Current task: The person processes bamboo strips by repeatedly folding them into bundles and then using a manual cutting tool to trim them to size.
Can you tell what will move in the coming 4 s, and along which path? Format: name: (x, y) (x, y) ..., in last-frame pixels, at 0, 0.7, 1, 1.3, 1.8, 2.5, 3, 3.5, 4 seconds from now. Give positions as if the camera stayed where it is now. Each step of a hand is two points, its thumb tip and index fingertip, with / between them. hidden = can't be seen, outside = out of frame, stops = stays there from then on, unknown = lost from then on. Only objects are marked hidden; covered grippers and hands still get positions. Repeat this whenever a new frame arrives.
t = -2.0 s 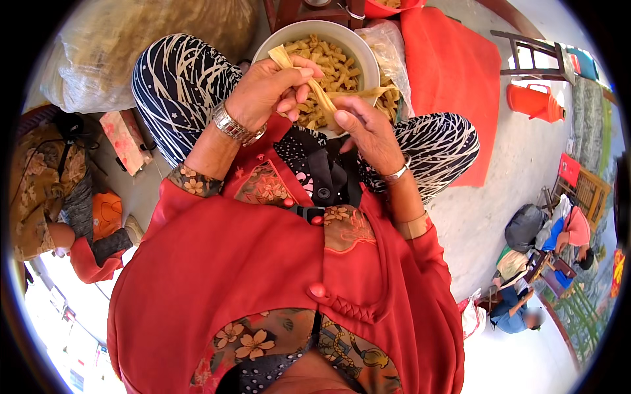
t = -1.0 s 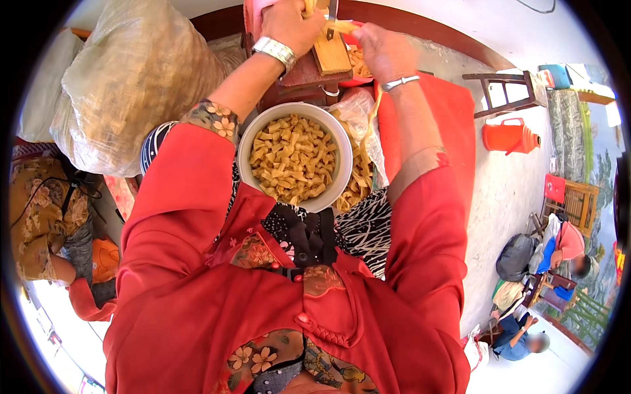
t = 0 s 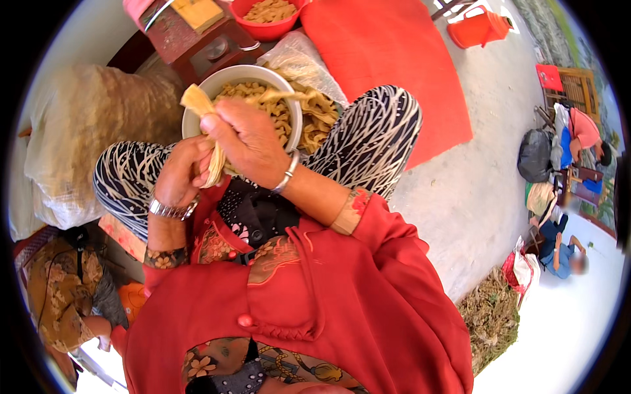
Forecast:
long pale yellow bamboo strip: (212, 133) (224, 159) (228, 152) (234, 156) (238, 150) (236, 139) (207, 75) outside (243, 104)
left hand: (204, 141)/(212, 157) (206, 139)/(204, 131) (226, 158)/(231, 126) (246, 148)/(248, 119) (206, 130)/(241, 131) (227, 127)/(238, 128) (175, 68)/(183, 70) outside/(176, 5) (226, 121)/(236, 123)
right hand: (208, 121)/(223, 130) (219, 141)/(230, 144) (238, 136)/(236, 146) (245, 134)/(236, 143) (269, 131)/(271, 127) (246, 145)/(252, 147) (228, 74)/(247, 77) outside (202, 153)/(203, 140)

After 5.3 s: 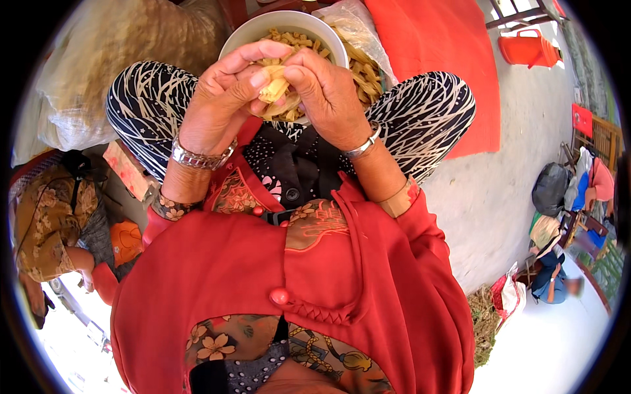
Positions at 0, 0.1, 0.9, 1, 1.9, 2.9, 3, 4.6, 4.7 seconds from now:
long pale yellow bamboo strip: (275, 87) (276, 92) (278, 95) (267, 92) (259, 72) outside outside (260, 99) (262, 96)
short knotted bamboo piece: hidden hidden hidden hidden hidden (246, 16) (251, 31) hidden hidden
left hand: (261, 75)/(282, 52) (271, 75)/(289, 55) (261, 58)/(305, 71) (249, 55)/(292, 67) (233, 51)/(239, 53) (260, 15)/(258, 31) (264, 32)/(263, 45) (249, 74)/(251, 71) (253, 75)/(260, 64)
right hand: (284, 73)/(280, 75) (288, 73)/(280, 82) (305, 71)/(307, 60) (305, 85)/(313, 83) (283, 87)/(297, 99) outside (301, 4)/(313, 9) (268, 91)/(271, 80) (275, 90)/(274, 80)

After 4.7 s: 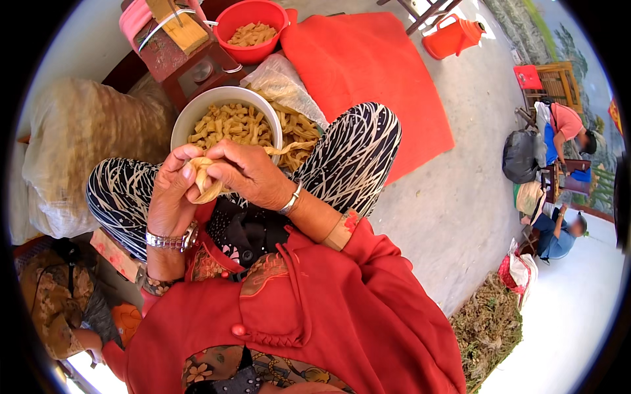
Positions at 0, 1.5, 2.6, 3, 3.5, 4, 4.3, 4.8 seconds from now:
long pale yellow bamboo strip: (204, 179) (222, 161) (181, 48) (196, 22) (245, 53) (205, 153) (222, 170) (205, 158)
left hand: (192, 164)/(197, 151) (180, 145)/(214, 144) (154, 50)/(164, 48) (158, 29)/(159, 34) (193, 113)/(201, 118) (220, 150)/(229, 157) (225, 148)/(242, 159) (200, 169)/(201, 161)
right hand: (211, 173)/(210, 162) (252, 166)/(262, 167) (206, 43)/(225, 50) (212, 22)/(226, 22) (250, 60)/(248, 78) (207, 164)/(208, 169) (202, 218)/(210, 223) (212, 152)/(222, 166)

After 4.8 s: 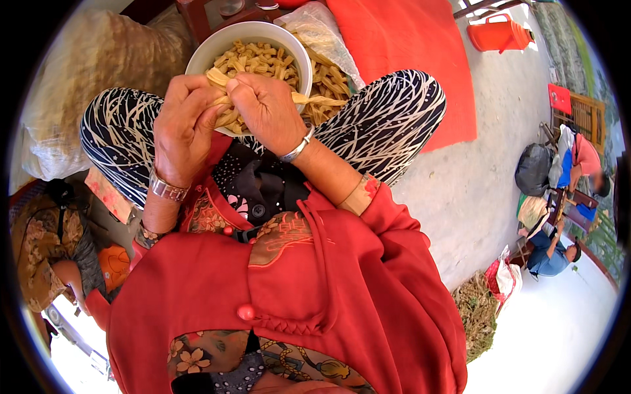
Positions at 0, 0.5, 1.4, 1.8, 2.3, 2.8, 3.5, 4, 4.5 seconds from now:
long pale yellow bamboo strip: (225, 91) (236, 106) (247, 112) (244, 117) (244, 103) (238, 97) (215, 22) outside outside
left hand: (217, 103)/(219, 93) (229, 86)/(236, 75) (242, 86)/(258, 87) (227, 84)/(264, 89) (194, 79)/(224, 80) (220, 81)/(233, 84) (173, 24)/(184, 17) outside (221, 63)/(218, 63)
right hand: (235, 84)/(243, 102) (243, 100)/(250, 86) (259, 92)/(254, 98) (267, 91)/(271, 75) (289, 102)/(293, 98) (269, 111)/(273, 112) (245, 23)/(261, 34) outside outside/(303, 7)

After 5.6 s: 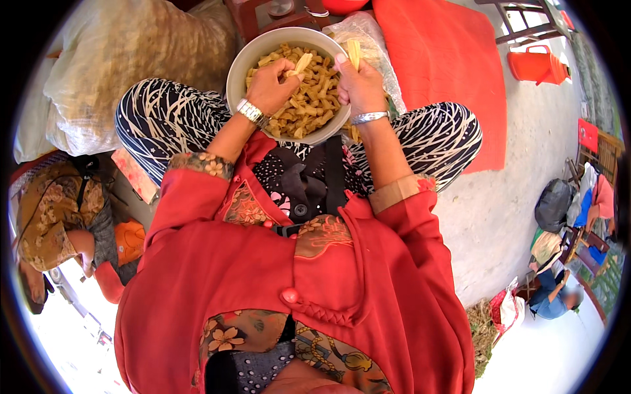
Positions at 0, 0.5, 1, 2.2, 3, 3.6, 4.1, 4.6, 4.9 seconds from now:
long pale yellow bamboo strip: (354, 55) (338, 72) (346, 72) (344, 75) (352, 63) (301, 108) (291, 119) (287, 124) (279, 123)
short knotted bamboo piece: (299, 67) (305, 95) (301, 108) (294, 92) hidden hidden hidden hidden hidden
left hand: (300, 78)/(294, 74) (314, 102)/(306, 94) (310, 90)/(314, 110) (292, 82)/(303, 95) (280, 86)/(291, 95) (309, 95)/(325, 115) (283, 94)/(290, 104) (282, 116)/(284, 106) (276, 117)/(280, 111)
right hand: (339, 55)/(337, 67) (320, 77)/(317, 85) (320, 80)/(318, 86) (353, 70)/(332, 75) (354, 72)/(339, 77) (274, 131)/(277, 134) (312, 98)/(295, 110) (296, 95)/(294, 118) (285, 120)/(294, 115)

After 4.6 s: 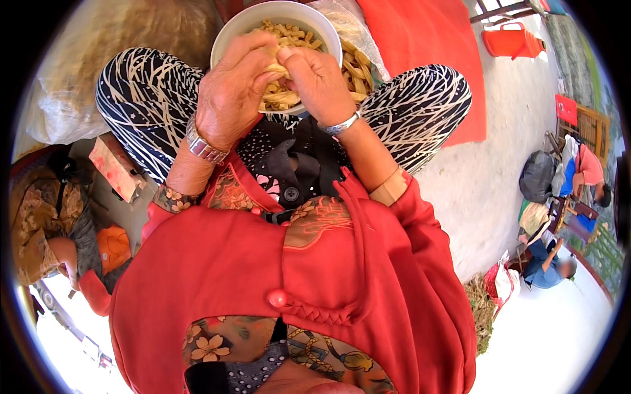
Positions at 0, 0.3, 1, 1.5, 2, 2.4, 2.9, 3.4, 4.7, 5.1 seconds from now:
long pale yellow bamboo strip: (278, 79) (269, 80) (286, 83) (282, 73) (276, 61) (270, 68) (264, 52) (264, 49) outside (279, 77)
left hand: (273, 69)/(275, 59) (265, 74)/(269, 68) (288, 82)/(300, 58) (265, 44)/(299, 59) (246, 32)/(286, 43) (265, 51)/(268, 57) (235, 36)/(239, 34) (241, 32)/(244, 29) (254, 27)/(253, 33) (285, 59)/(304, 84)
right hand: (287, 49)/(283, 78) (277, 71)/(283, 73) (301, 64)/(279, 79) (312, 52)/(304, 48) (305, 77)/(311, 77) (287, 79)/(295, 82) (300, 70)/(306, 73) (288, 66)/(291, 78) outside (178, 128)/(193, 113)

